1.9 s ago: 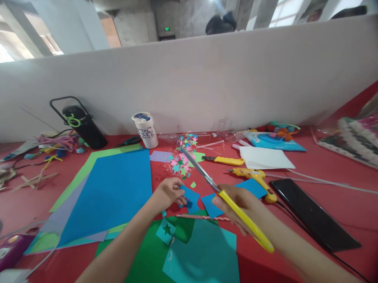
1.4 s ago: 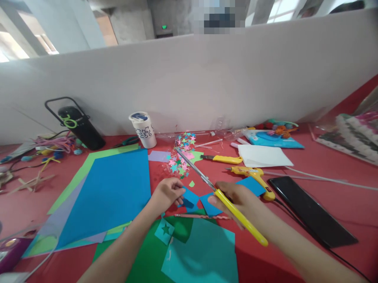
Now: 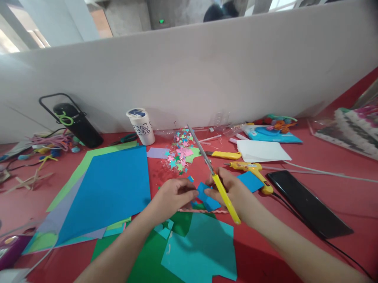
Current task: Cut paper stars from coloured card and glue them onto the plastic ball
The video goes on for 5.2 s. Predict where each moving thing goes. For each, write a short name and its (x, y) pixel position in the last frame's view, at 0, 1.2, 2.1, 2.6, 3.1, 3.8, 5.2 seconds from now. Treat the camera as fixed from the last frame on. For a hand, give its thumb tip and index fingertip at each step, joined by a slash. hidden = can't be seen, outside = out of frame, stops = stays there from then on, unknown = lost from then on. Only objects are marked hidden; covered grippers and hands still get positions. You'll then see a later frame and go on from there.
yellow-handled scissors: (214, 175) (212, 176) (222, 174) (227, 176) (228, 176) (211, 204) (206, 208)
small blue card square: (204, 192) (203, 191) (201, 192) (202, 195) (202, 188) (165, 163) (169, 166)
left hand: (196, 194)/(196, 197) (188, 186)/(189, 186) (201, 192)/(196, 184) (204, 194)/(199, 192) (206, 193)/(203, 196) (165, 166)/(162, 170) (167, 169)/(167, 172)
right hand: (205, 191)/(212, 184) (209, 190)/(214, 183) (206, 190)/(216, 184) (207, 190)/(217, 185) (205, 186)/(217, 184) (200, 220)/(210, 217) (199, 217)/(212, 225)

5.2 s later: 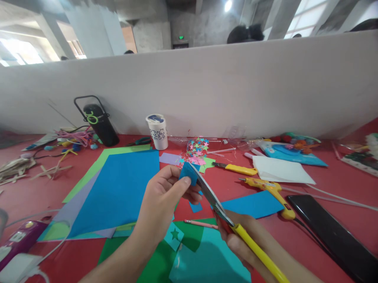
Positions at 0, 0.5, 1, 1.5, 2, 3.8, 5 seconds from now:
yellow-handled scissors: (230, 223) (231, 224) (231, 224) (231, 223) (230, 225) (223, 199) (224, 200)
small blue card square: (189, 174) (189, 174) (188, 174) (189, 174) (185, 178) (191, 165) (195, 168)
left hand: (192, 177)/(191, 180) (192, 177)/(191, 181) (192, 176)/(191, 181) (193, 177)/(191, 181) (185, 175)/(183, 176) (191, 162)/(184, 163) (194, 167)/(189, 170)
right hand: (226, 232)/(233, 243) (224, 233)/(231, 242) (224, 231)/(231, 242) (224, 231)/(232, 240) (222, 240)/(231, 243) (220, 210)/(215, 215) (221, 203)/(223, 220)

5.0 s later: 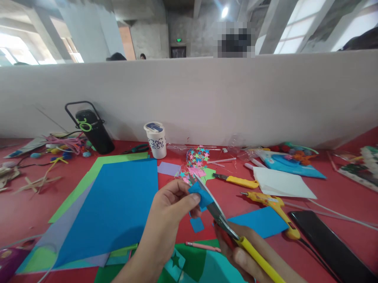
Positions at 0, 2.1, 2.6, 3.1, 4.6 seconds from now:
small blue card square: (201, 196) (183, 183) (185, 184) stops
left hand: (200, 194)/(194, 198) (187, 184)/(184, 191) (190, 187)/(187, 192) stops

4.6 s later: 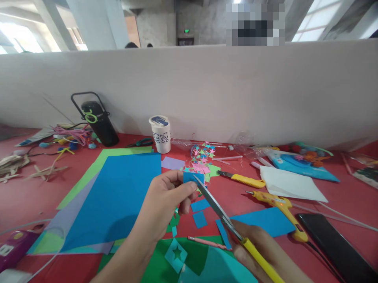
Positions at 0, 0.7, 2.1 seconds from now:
right hand: (233, 249)/(230, 251) (244, 245)/(240, 256) (241, 252)/(241, 258)

